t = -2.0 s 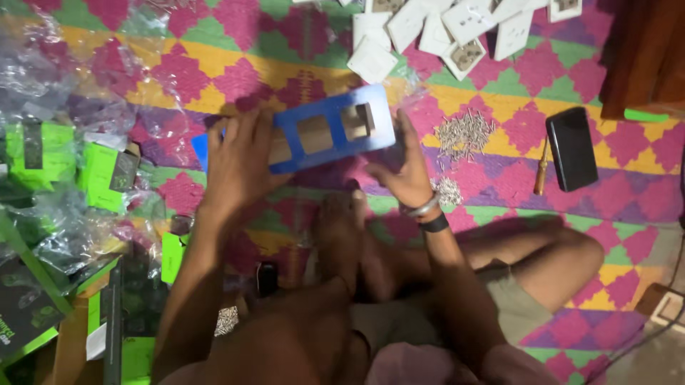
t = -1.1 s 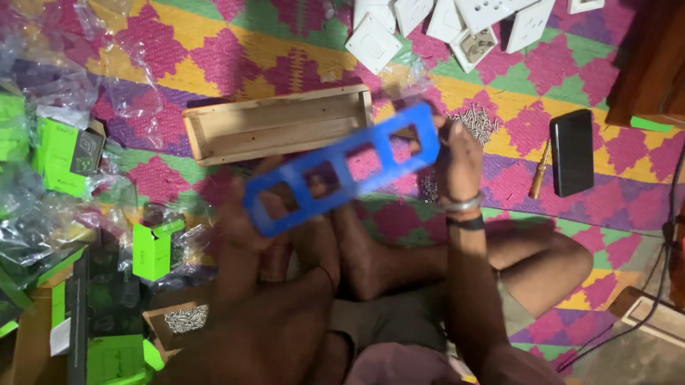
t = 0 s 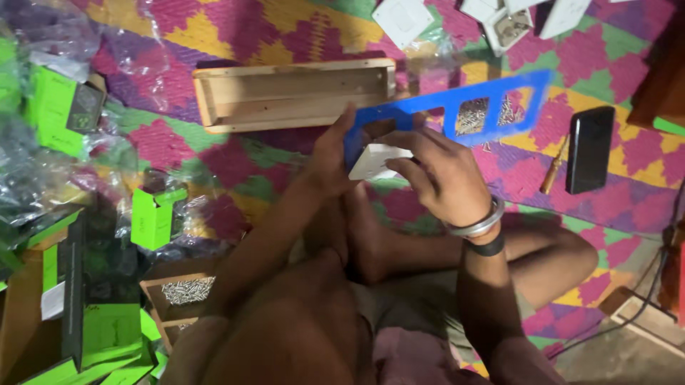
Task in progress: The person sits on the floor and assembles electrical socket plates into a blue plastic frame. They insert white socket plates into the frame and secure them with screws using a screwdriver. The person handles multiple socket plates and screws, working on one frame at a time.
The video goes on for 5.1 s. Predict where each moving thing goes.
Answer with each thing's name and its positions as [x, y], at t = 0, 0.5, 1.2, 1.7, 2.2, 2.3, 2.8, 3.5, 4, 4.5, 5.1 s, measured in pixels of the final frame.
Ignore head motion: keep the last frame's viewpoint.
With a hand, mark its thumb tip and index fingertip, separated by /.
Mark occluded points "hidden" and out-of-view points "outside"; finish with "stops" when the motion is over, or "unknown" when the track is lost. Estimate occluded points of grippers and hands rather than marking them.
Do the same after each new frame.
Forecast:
blue plastic frame with four cutouts: [449, 115] [456, 139] [445, 133] [401, 91] [439, 136] [441, 137] [439, 136] [447, 134] stops
white socket plate: [378, 161] [389, 165] [381, 158] [328, 130] [374, 161] [375, 163] [379, 159] [388, 159] stops
left hand: [344, 101]/[398, 110] [370, 137]/[407, 123] [371, 142]/[392, 127] [301, 113]/[341, 95] [351, 145]/[384, 133] [352, 147]/[383, 133] [358, 142]/[382, 130] [369, 141]/[396, 124] [384, 155]/[403, 128] stops
right hand: [398, 166]/[396, 139] [401, 164]/[397, 140] [397, 156]/[405, 130] [464, 161]/[469, 158] [453, 165]/[460, 162] [455, 163]/[461, 158] [455, 160]/[463, 155] [437, 185]/[437, 179] [411, 174]/[411, 175] stops

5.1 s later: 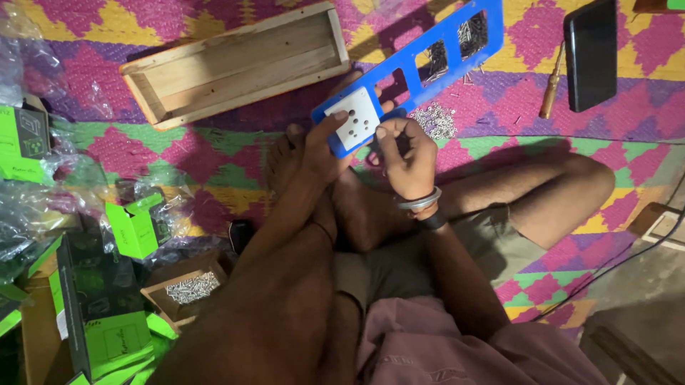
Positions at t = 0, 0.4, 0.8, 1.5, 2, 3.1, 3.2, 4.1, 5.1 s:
blue plastic frame with four cutouts: [411, 76] [411, 77] [408, 77] [396, 73] [403, 76] [399, 66] [400, 66] [410, 72] [423, 79]
white socket plate: [353, 118] [350, 117] [349, 119] [341, 109] [345, 110] [337, 115] [338, 115] [352, 114] [366, 124]
left hand: [342, 113]/[358, 78] [339, 111]/[359, 77] [333, 123]/[351, 97] [355, 127]/[349, 94] [345, 129]/[345, 100] [316, 108]/[343, 76] [317, 109]/[340, 75] [338, 107]/[354, 82] [353, 112]/[377, 86]
right hand: [378, 131]/[379, 131] [379, 132]/[381, 132] [383, 134]/[384, 130] [372, 128]/[376, 125] [375, 126]/[375, 129] [445, 80]/[455, 76] [454, 78]/[460, 71] [468, 95]/[465, 99] [383, 100]/[392, 103]

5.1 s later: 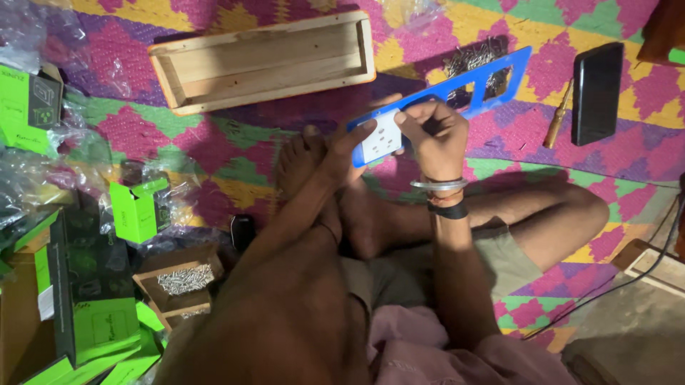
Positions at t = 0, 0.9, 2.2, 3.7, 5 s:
blue plastic frame with four cutouts: [441, 98] [429, 93] [418, 87] [434, 93] [459, 109]
white socket plate: [381, 136] [370, 126] [358, 124] [374, 123] [386, 138]
left hand: [371, 123]/[395, 100] [349, 101]/[386, 87] [328, 106]/[366, 87] [347, 105]/[382, 85] [351, 108]/[385, 93]
right hand: [400, 114]/[408, 118] [377, 169]/[375, 166] [457, 115]/[474, 107] [497, 115]/[500, 118] [489, 122]/[476, 129]

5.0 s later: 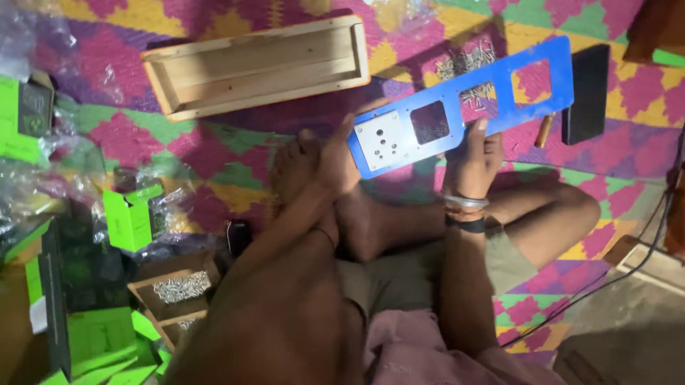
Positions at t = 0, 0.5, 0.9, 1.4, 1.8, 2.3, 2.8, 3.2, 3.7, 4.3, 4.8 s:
blue plastic frame with four cutouts: [454, 111] [463, 110] [465, 105] [423, 82] [407, 81] [407, 81] [413, 76] stops
white socket plate: [382, 141] [397, 143] [398, 141] [377, 144] [363, 140] [365, 140] [370, 137] stops
left hand: [348, 112]/[381, 97] [408, 189]/[426, 138] [403, 175]/[416, 137] [346, 133]/[379, 133] [334, 131]/[368, 130] [336, 130]/[366, 127] [343, 128]/[373, 124] [344, 128]/[373, 123] [346, 127]/[380, 130] [345, 128]/[374, 127] [344, 127]/[373, 124]
right hand: [484, 124]/[471, 131] [497, 110]/[485, 123] [502, 94]/[488, 98] [471, 89]/[466, 78] [463, 140]/[462, 136] [442, 132]/[445, 129] [449, 132]/[455, 129] [440, 129]/[443, 132] [405, 137]/[401, 137] [401, 137]/[404, 134] [405, 158]/[402, 143]

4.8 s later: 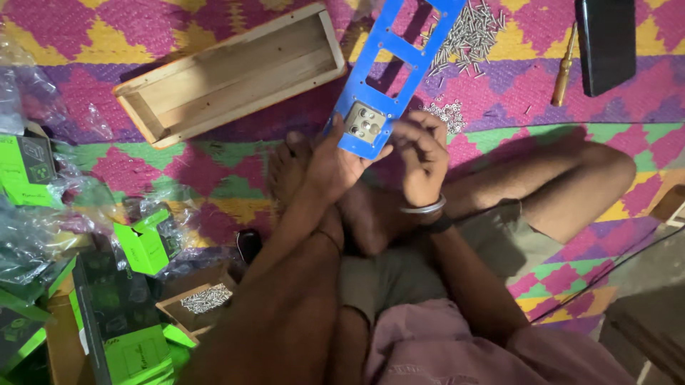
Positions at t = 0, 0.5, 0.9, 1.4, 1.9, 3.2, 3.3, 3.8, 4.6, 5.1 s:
blue plastic frame with four cutouts: [399, 48] [403, 53] [404, 54] [423, 62] [425, 63] [431, 60] [434, 66] [454, 58] [423, 33] [420, 29]
white socket plate: [365, 122] [365, 125] [366, 125] [377, 128] [377, 132] [378, 128] [380, 130] [394, 113] [375, 105] [377, 102]
left hand: [335, 118]/[366, 109] [337, 120]/[371, 113] [340, 122]/[366, 111] [355, 122]/[370, 104] [359, 122]/[371, 103] [345, 118]/[377, 109] [348, 119]/[381, 112] [375, 144]/[371, 112] [361, 140]/[341, 109] [365, 138]/[346, 109]
right hand: [403, 141]/[396, 127] [442, 127]/[439, 112] [441, 100]/[447, 91] [391, 112]/[394, 106] [386, 107]/[389, 102] [446, 106]/[432, 99] [435, 104]/[427, 101] [455, 94]/[446, 94] [461, 110]/[464, 104] [448, 108]/[447, 109]

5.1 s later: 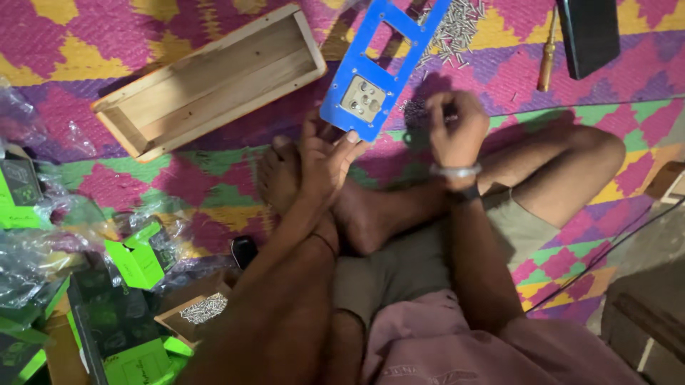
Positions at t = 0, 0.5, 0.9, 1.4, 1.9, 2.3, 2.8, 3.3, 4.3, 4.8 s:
blue plastic frame with four cutouts: [400, 21] [404, 23] [399, 19] [400, 17] [396, 21] [401, 22] [415, 27] stops
white socket plate: [363, 98] [367, 101] [364, 97] [362, 98] [359, 97] [364, 98] [385, 97] [391, 100] [384, 102] [378, 102]
left hand: [353, 135]/[332, 108] [357, 136]/[332, 103] [356, 135]/[331, 104] [354, 132]/[333, 104] [352, 135]/[330, 107] [356, 137]/[332, 108] [371, 135]/[357, 117] stops
right hand: [435, 100]/[434, 101] [382, 126]/[379, 127] [376, 125]/[377, 121] [372, 164]/[363, 150] [425, 104]/[426, 91] [425, 93]/[434, 90] [367, 114]/[357, 101] [367, 111]/[364, 98] [360, 106]/[365, 101] [370, 114]/[364, 101]

